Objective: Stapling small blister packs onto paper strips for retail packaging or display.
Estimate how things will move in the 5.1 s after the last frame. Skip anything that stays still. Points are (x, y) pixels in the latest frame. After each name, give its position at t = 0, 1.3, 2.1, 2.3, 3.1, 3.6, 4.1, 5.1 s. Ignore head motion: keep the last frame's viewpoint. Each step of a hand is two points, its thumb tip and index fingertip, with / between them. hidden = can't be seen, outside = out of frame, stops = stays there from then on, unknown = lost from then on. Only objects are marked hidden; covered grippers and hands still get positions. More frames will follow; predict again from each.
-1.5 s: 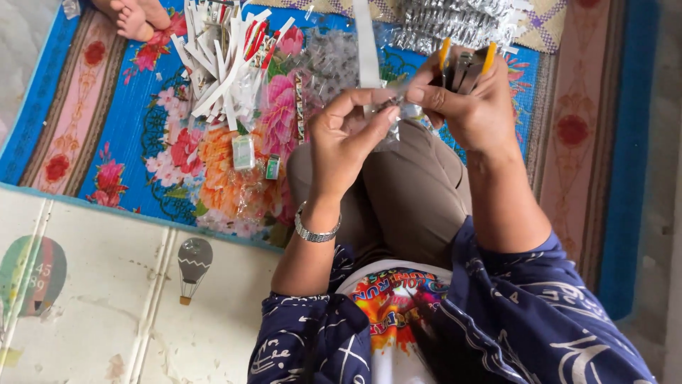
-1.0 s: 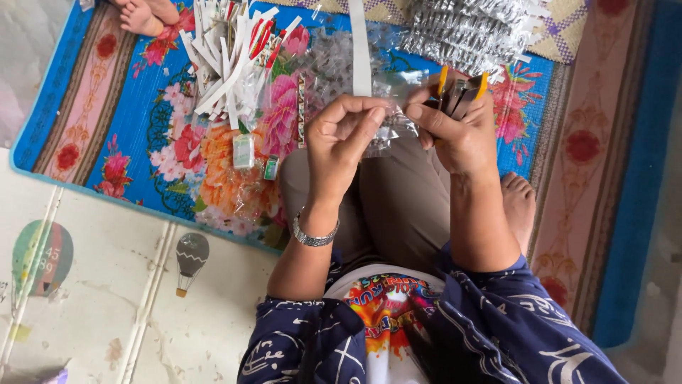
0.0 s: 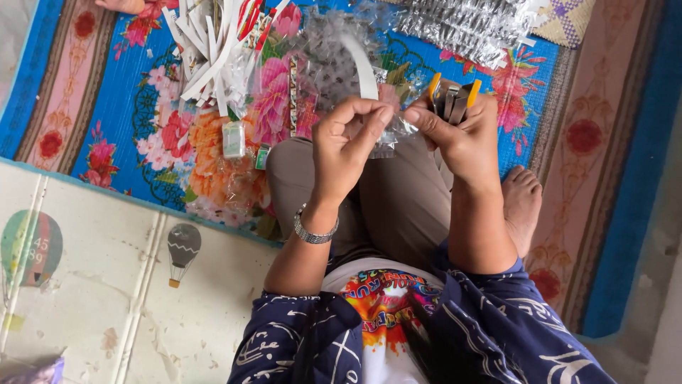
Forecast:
yellow and metal stapler: (453, 101) (430, 112) (433, 115) (412, 100) (436, 88) (437, 86) (441, 82) (427, 107)
long white paper strip: (362, 62) (364, 58) (341, 58) (350, 51) (389, 51) (388, 55) (391, 57) (396, 63)
small clear plastic packet: (394, 119) (384, 133) (380, 132) (376, 133) (381, 118) (378, 119) (379, 119) (390, 130)
left hand: (393, 115)/(395, 111) (406, 140)/(399, 126) (355, 133)/(385, 112) (382, 132)/(382, 106) (385, 124)/(358, 84) (382, 122)/(376, 117) (380, 123)/(374, 118) (393, 130)/(383, 128)
right hand: (405, 111)/(417, 124) (430, 139)/(428, 122) (410, 146)/(422, 128) (389, 123)/(395, 101) (398, 103)/(403, 90) (398, 103)/(403, 92) (401, 102)/(403, 90) (425, 125)/(422, 111)

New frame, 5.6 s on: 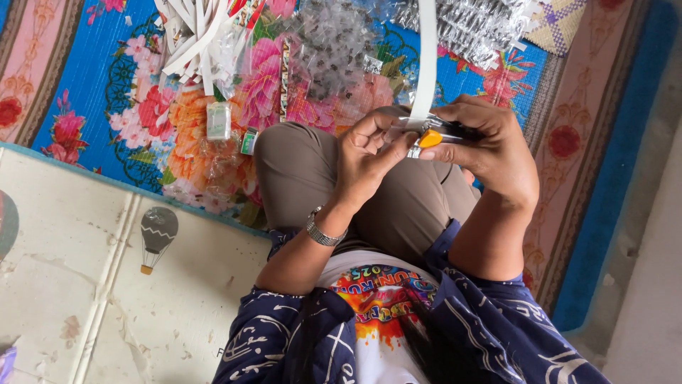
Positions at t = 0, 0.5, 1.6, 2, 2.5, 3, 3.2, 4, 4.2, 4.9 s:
yellow and metal stapler: (442, 132) (441, 137) (355, 127) (350, 76) (414, 1) outside outside outside outside outside
long white paper strip: (427, 62) (450, 60) (321, 46) outside outside outside outside outside outside outside
small clear plastic packet: (409, 137) (405, 138) (335, 137) (335, 71) (337, 37) (339, 39) (339, 36) (336, 34) (335, 32) (338, 54)
left hand: (415, 138)/(407, 133) (418, 143)/(413, 137) (344, 141)/(338, 132) (332, 57)/(334, 62) (327, 24)/(330, 31) (328, 26)/(329, 28) (329, 25)/(331, 26) (328, 23)/(330, 25) (327, 20)/(329, 23) (330, 43)/(337, 34)
right hand: (420, 155)/(430, 123) (416, 157)/(433, 133) (343, 145)/(342, 127) (342, 88)/(342, 67) (417, 17)/outside (408, 16)/outside (403, 9)/outside outside outside (400, 26)/(406, 26)

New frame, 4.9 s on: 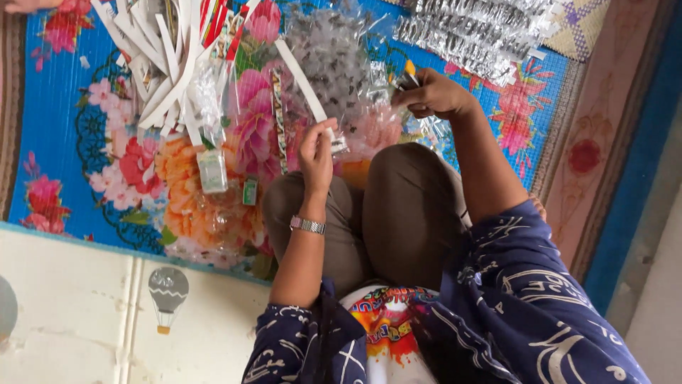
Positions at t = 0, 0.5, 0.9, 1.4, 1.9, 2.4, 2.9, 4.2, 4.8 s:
yellow and metal stapler: (408, 78) (423, 177) (465, 196) (484, 220) (520, 201) (477, 133) (512, 238) (539, 308) (477, 268)
long white paper strip: (305, 87) (323, 129) (350, 187) (388, 213) (375, 207) (339, 232) (370, 245) (364, 291) (412, 235)
small clear plastic packet: (337, 143) (382, 245) (398, 265) (396, 296) (390, 278) hidden hidden hidden hidden
small clear plastic packet: (384, 100) (409, 213) (396, 237) (414, 267) (408, 247) (394, 271) (418, 261) (440, 321) (424, 298)
left hand: (327, 133)/(333, 123) (390, 218)/(395, 210) (372, 242)/(373, 229) (397, 268)/(398, 258) (389, 252)/(389, 238) (381, 271)/(383, 269) (414, 291)/(415, 287) (396, 348)/(414, 304) (411, 291)/(401, 269)
right hand: (398, 105)/(405, 105) (423, 210)/(444, 201) (433, 222)/(424, 206) (444, 237)/(474, 249) (466, 210)/(466, 206) (462, 139)/(473, 149) (444, 247)/(464, 230) (466, 300)/(476, 297) (433, 272)/(442, 272)

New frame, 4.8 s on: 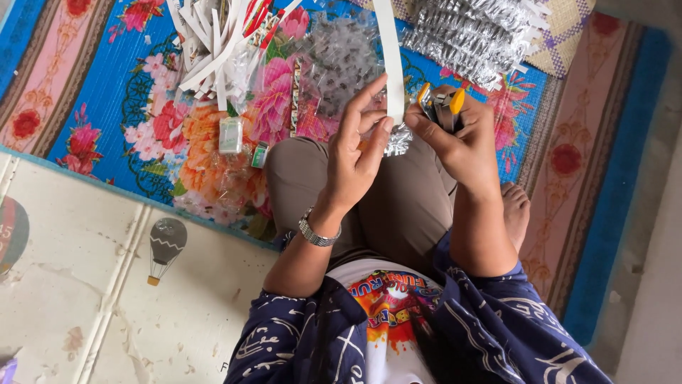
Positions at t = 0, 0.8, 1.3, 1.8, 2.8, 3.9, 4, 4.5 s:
yellow and metal stapler: (442, 108) (455, 80) (447, 91) (438, 97) (444, 96) (433, 137) (430, 138) (413, 148)
long white paper strip: (391, 59) (425, 50) (419, 55) (422, 59) (420, 60) (437, 65) (443, 69) (474, 74)
small clear plastic packet: (396, 137) (402, 118) (402, 129) (396, 130) (395, 129) (399, 142) (398, 143) (385, 152)
left hand: (386, 123)/(380, 81) (408, 140)/(404, 111) (394, 119)/(398, 111) (384, 115)/(388, 111) (396, 127)/(392, 122) (410, 138)/(404, 133) (411, 141)/(406, 135) (410, 171)/(395, 122)
right hand: (406, 116)/(414, 116) (422, 97)/(432, 91) (414, 106)/(448, 126) (407, 115)/(444, 126) (415, 110)/(430, 113) (412, 163)/(420, 131) (407, 162)/(417, 133) (401, 169)/(405, 145)

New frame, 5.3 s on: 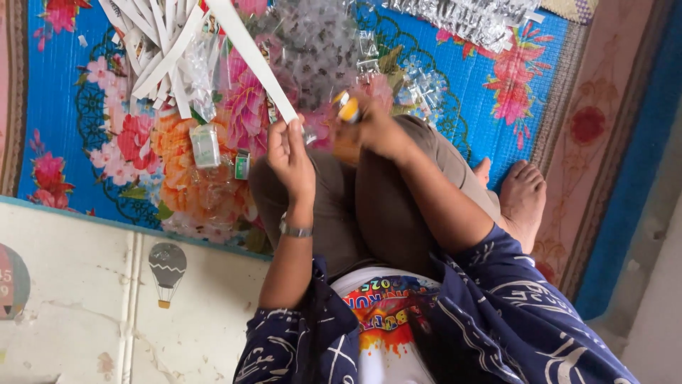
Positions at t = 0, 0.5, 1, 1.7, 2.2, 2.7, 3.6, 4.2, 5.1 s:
yellow and metal stapler: (346, 108) (390, 43) (381, 42) (397, 112) (455, 192) (480, 261) (506, 280) (502, 268) (530, 276)
long white paper strip: (250, 55) (268, 27) (276, 39) (353, 72) (310, 153) (395, 194) (421, 241) (422, 227) (498, 230)
small clear plastic packet: (307, 132) (309, 106) (312, 111) (349, 182) hidden hidden hidden hidden hidden
small clear plastic packet: hidden (374, 62) (371, 76) (373, 140) (403, 232) (414, 278) (436, 303) (447, 299) (448, 296)
left hand: (296, 122)/(301, 119) (301, 94)/(298, 82) (301, 100)/(286, 78) (362, 149)/(365, 138) (358, 209)/(362, 195) (414, 264)/(418, 249) (431, 306)/(453, 281) (435, 275)/(442, 267) (454, 295)/(449, 281)
right hand: (331, 137)/(332, 120) (372, 55)/(377, 58) (369, 55)/(373, 57) (386, 144)/(390, 139) (411, 201)/(411, 189) (438, 260)/(448, 264) (465, 275)/(474, 285) (458, 270)/(467, 267) (476, 271)/(489, 275)

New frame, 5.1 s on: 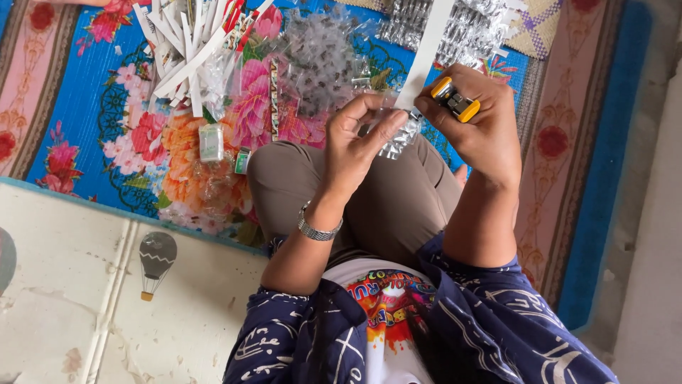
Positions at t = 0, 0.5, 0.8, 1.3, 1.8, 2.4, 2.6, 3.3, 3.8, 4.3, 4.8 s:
yellow and metal stapler: (455, 99) (461, 98) (460, 100) (464, 98) (463, 99) (475, 101) (471, 99) (450, 117) (438, 128) (383, 127) (317, 108)
long white paper strip: (427, 51) (432, 53) (431, 55) (430, 58) (430, 59) (425, 58) (434, 61) (422, 61) (453, 67) (393, 61) (279, 50)
small clear plastic packet: (399, 130) (402, 126) (401, 128) (408, 126) (410, 132) (412, 125) (412, 128) (411, 127) (400, 134) (358, 133) (305, 112)
left hand: (402, 120)/(398, 111) (396, 117)/(397, 116) (387, 116)/(397, 116) (393, 115)/(395, 116) (407, 125)/(404, 121) (406, 129)/(403, 117) (408, 131)/(405, 121) (411, 128)/(403, 123) (415, 138)/(408, 129) (387, 142)/(374, 110) (314, 110)/(309, 100)
right hand: (418, 106)/(428, 105) (424, 106)/(431, 103) (424, 111)/(432, 107) (427, 110)/(434, 104) (429, 110)/(435, 106) (450, 125)/(449, 101) (439, 119)/(447, 109) (427, 141)/(438, 126) (408, 151)/(427, 136) (370, 148)/(381, 131) (301, 126)/(307, 115)

